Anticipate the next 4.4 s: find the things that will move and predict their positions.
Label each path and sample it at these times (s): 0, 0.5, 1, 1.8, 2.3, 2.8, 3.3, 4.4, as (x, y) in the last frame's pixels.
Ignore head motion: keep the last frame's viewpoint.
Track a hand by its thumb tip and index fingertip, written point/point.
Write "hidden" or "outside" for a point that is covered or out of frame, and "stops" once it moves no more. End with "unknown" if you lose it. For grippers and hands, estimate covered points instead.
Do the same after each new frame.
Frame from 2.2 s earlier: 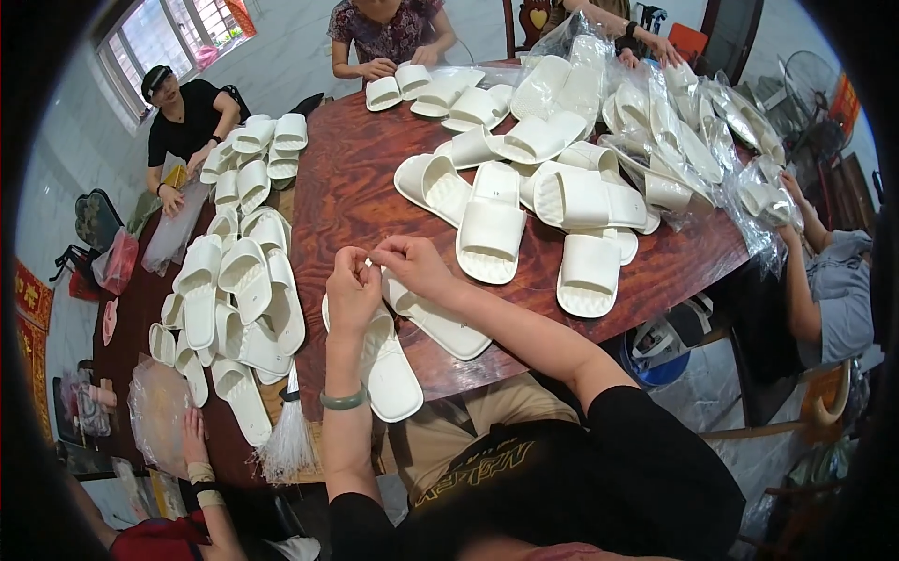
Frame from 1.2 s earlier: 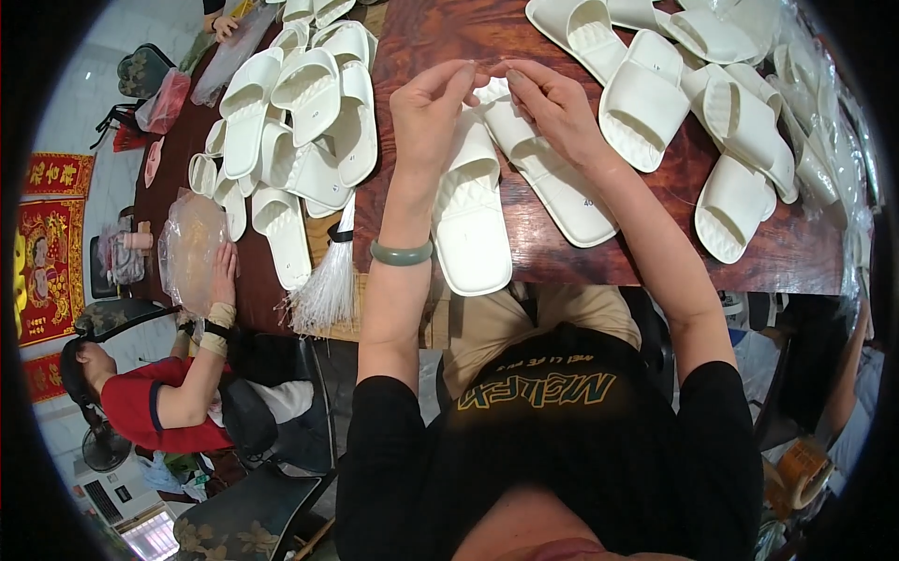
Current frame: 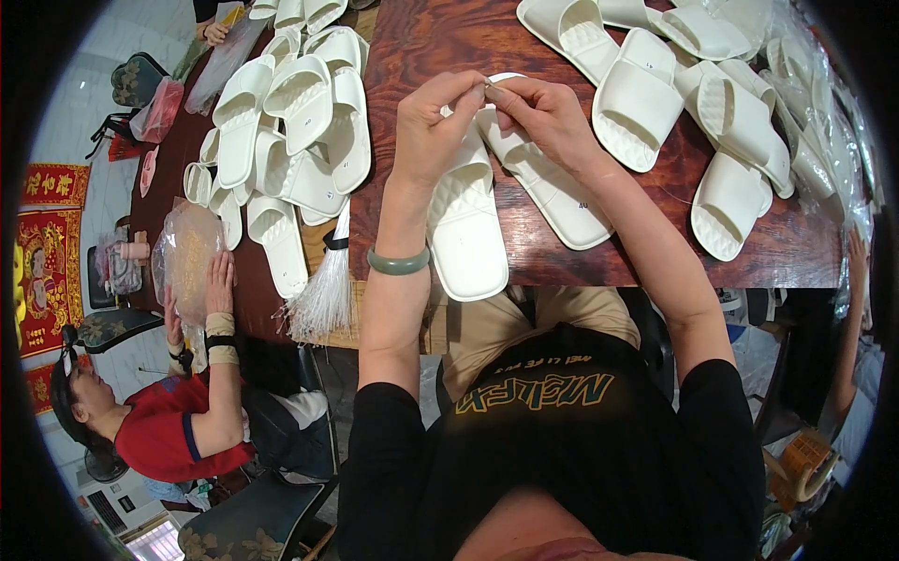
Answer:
left hand: (479, 94)/(483, 82) (482, 94)/(486, 82) (479, 91)/(485, 79) (478, 85)/(481, 87) (482, 90)/(486, 89) (487, 91)/(489, 93) (498, 90)/(500, 94) outside
right hand: (490, 92)/(492, 109) (498, 86)/(504, 90) (500, 88)/(496, 85) (499, 95)/(501, 89) (502, 99)/(502, 93) (505, 99)/(506, 94) (516, 102)/(512, 95) (530, 63)/(512, 61)

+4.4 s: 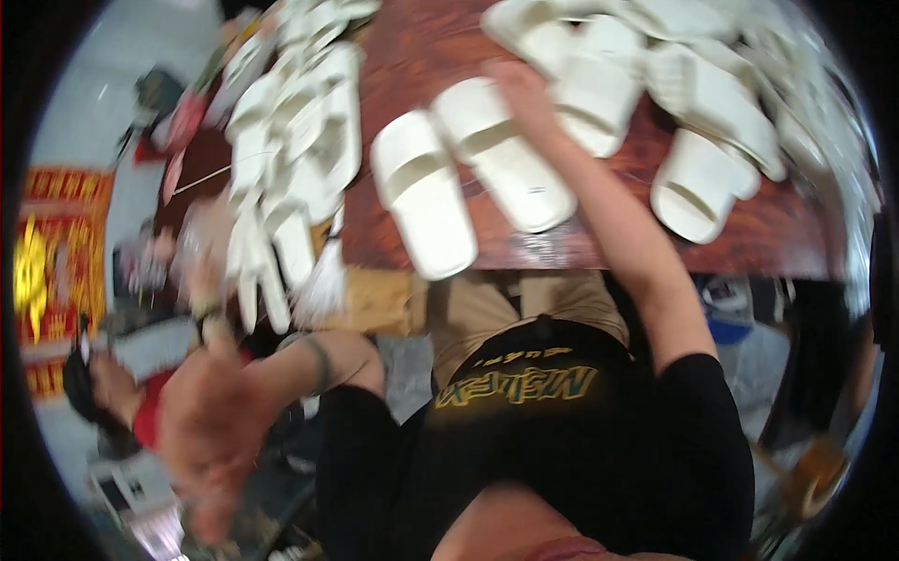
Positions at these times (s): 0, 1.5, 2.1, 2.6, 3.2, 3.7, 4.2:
white slide slipper: (424, 194) (254, 267) (261, 278) stops
white slide slipper: (503, 154) (283, 254) (284, 234) stops
white slide slipper: (697, 187) (697, 187) (697, 187) (697, 187) (697, 187) (697, 187) (676, 171)
left hand: (206, 512)/(201, 456) (254, 243)/(257, 252) (249, 294)/(254, 289) (395, 212)/(401, 212) (390, 199)/(393, 203) (393, 186)/(391, 195) (395, 189)/(390, 199)
right hand: (484, 77)/(472, 77) (473, 88)/(477, 91) (574, 312)/(583, 297) (726, 445)/(718, 435) (669, 433)/(656, 413) (682, 302)/(691, 282) (625, 144)/(629, 116)

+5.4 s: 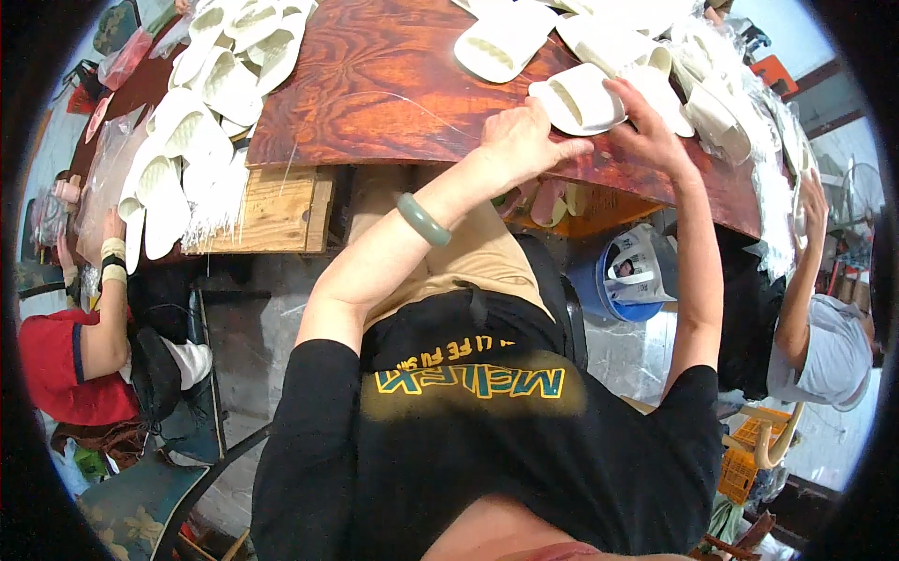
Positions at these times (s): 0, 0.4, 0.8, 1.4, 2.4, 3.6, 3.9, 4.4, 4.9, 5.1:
white slide slipper: (583, 100) (566, 107) (492, 95) (404, 107) (403, 115) (384, 113) stops
white slide slipper: (506, 39) (506, 39) (506, 39) (452, 56) (473, 97) (469, 107) (460, 93) stops
thin white plastic tie: (421, 108) hidden hidden hidden hidden hidden hidden (405, 21) (499, 63) (448, 75)
left hand: (580, 144)/(553, 112) (510, 101)/(507, 98) (429, 81)/(421, 89) (371, 70)/(360, 73) (419, 51)/(412, 51) outside (432, 7)/outside (417, 17)/(380, 1) (289, 184)/(302, 183) (266, 184)/(276, 188)
right hand: (620, 125)/(610, 78) (592, 107)/(582, 81) (551, 63)/(545, 28) (475, 65)/(468, 41) (490, 74)/(478, 39) (463, 39)/(452, 29) (405, 36)/(402, 31) (418, 22)/(411, 26) outside (523, 18)/(510, 16)

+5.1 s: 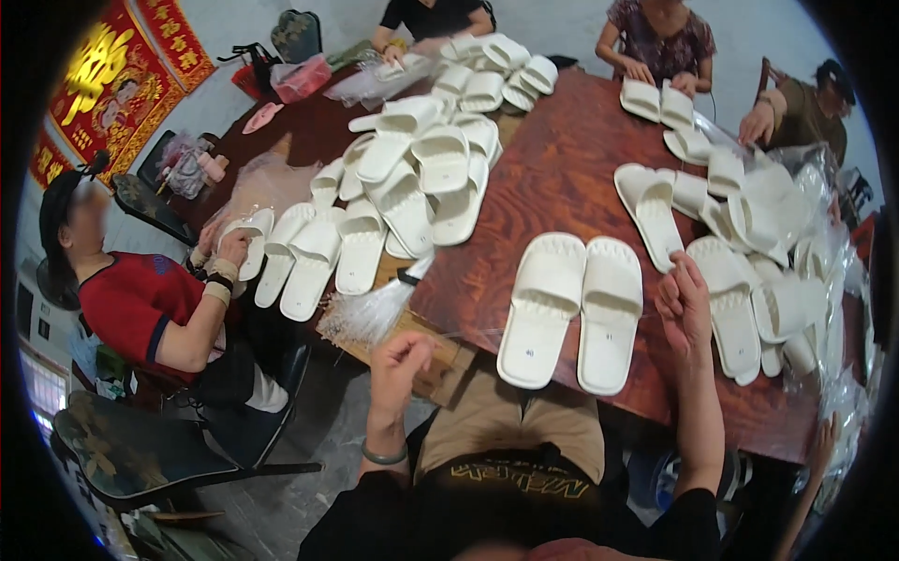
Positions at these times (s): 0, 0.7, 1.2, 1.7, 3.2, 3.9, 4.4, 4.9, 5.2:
thin white plastic tie: (605, 316) (450, 317) (549, 350) (538, 326) (611, 329) (596, 326) hidden hidden hidden
left hand: (428, 344)/(435, 349) (431, 332)/(440, 332) (540, 328)/(527, 312) (544, 305)/(527, 299) (576, 190)/(579, 200) (617, 273)/(603, 281) (633, 274)/(624, 262) (658, 294)/(654, 294) (635, 270)/(627, 278)
right hand: (679, 263)/(669, 255) (623, 323)/(611, 320) (573, 374)/(568, 368) (536, 343)/(553, 351) (621, 330)/(625, 321) (619, 313)/(625, 312) (654, 349)/(655, 337) (663, 298)/(666, 286) (652, 321)/(659, 306)

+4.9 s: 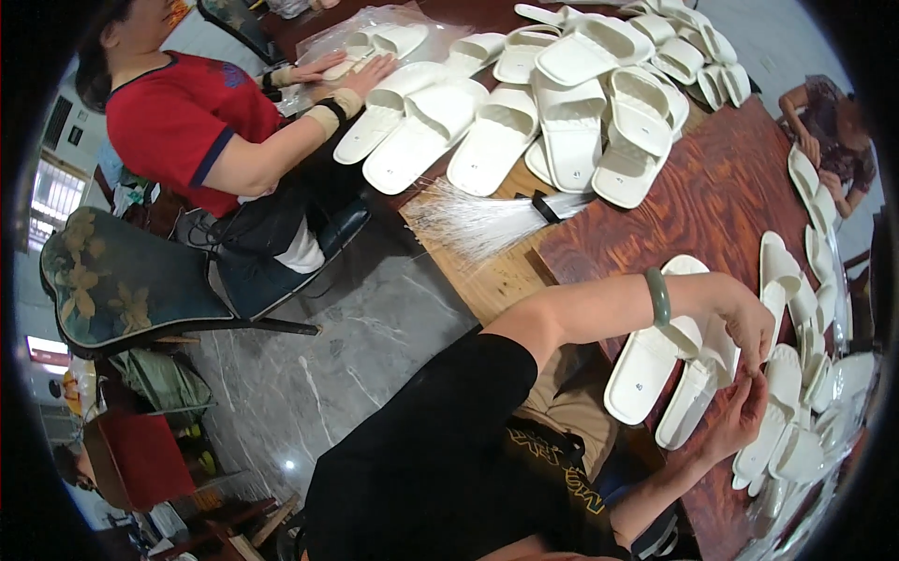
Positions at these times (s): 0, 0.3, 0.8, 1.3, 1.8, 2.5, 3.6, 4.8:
thin white plastic tie: hidden hidden (682, 410) (702, 376) (706, 356) (752, 266) (766, 286) (765, 297)
left hand: (750, 375)/(744, 369) (748, 340)/(736, 340) (745, 328)/(732, 324) (732, 315)/(721, 314) (733, 312)/(726, 310) (762, 259)/(751, 258) (770, 270)/(763, 284) (759, 299)/(745, 311)
right hand: (748, 379)/(753, 368) (730, 393)/(742, 384) (699, 415)/(700, 415) (709, 381)/(705, 387) (710, 364)/(705, 368) (749, 288)/(740, 276) (767, 301)/(765, 287) (771, 303)/(765, 290)

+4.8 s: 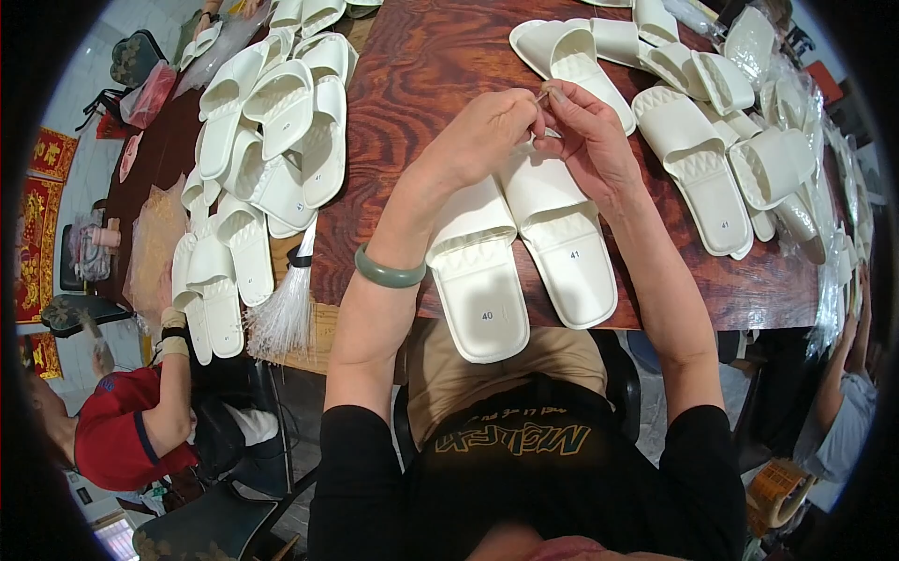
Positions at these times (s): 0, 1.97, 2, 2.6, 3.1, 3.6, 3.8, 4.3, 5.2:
white slide slipper: (475, 264) (468, 259) (483, 252) (248, 283) (229, 265) (210, 261) stops
white slide slipper: (560, 233) (563, 222) (576, 220) (354, 226) (246, 236) (238, 249) stops
white slide slipper: (572, 67) (572, 67) (572, 67) (572, 67) (572, 67) (572, 67) (572, 67) (572, 67) (461, 255)
white slide slipper: (615, 41) (615, 41) (615, 41) (615, 41) (615, 41) (615, 41) (615, 41) (606, 27) (540, 218)
thin white plastic tie: hidden hidden hidden hidden (654, 357) (652, 285) (693, 286) (663, 229) (661, 233)
left hand: (534, 106)/(536, 132) (535, 210)/(504, 145) (537, 200)/(511, 143) (292, 218)/(275, 172) (217, 237)/(202, 217) (472, 96)/(484, 73) (581, 44)/(605, 36) (601, 47)/(571, 25) (488, 187)/(512, 173)
right hand: (558, 92)/(539, 89) (711, 71)/(704, 61) (747, 98)/(740, 83) (780, 340)/(790, 323) (707, 282)/(697, 263) (665, 286)/(661, 275) (702, 293)/(706, 280) (676, 237)/(676, 223) (676, 253)/(672, 235)

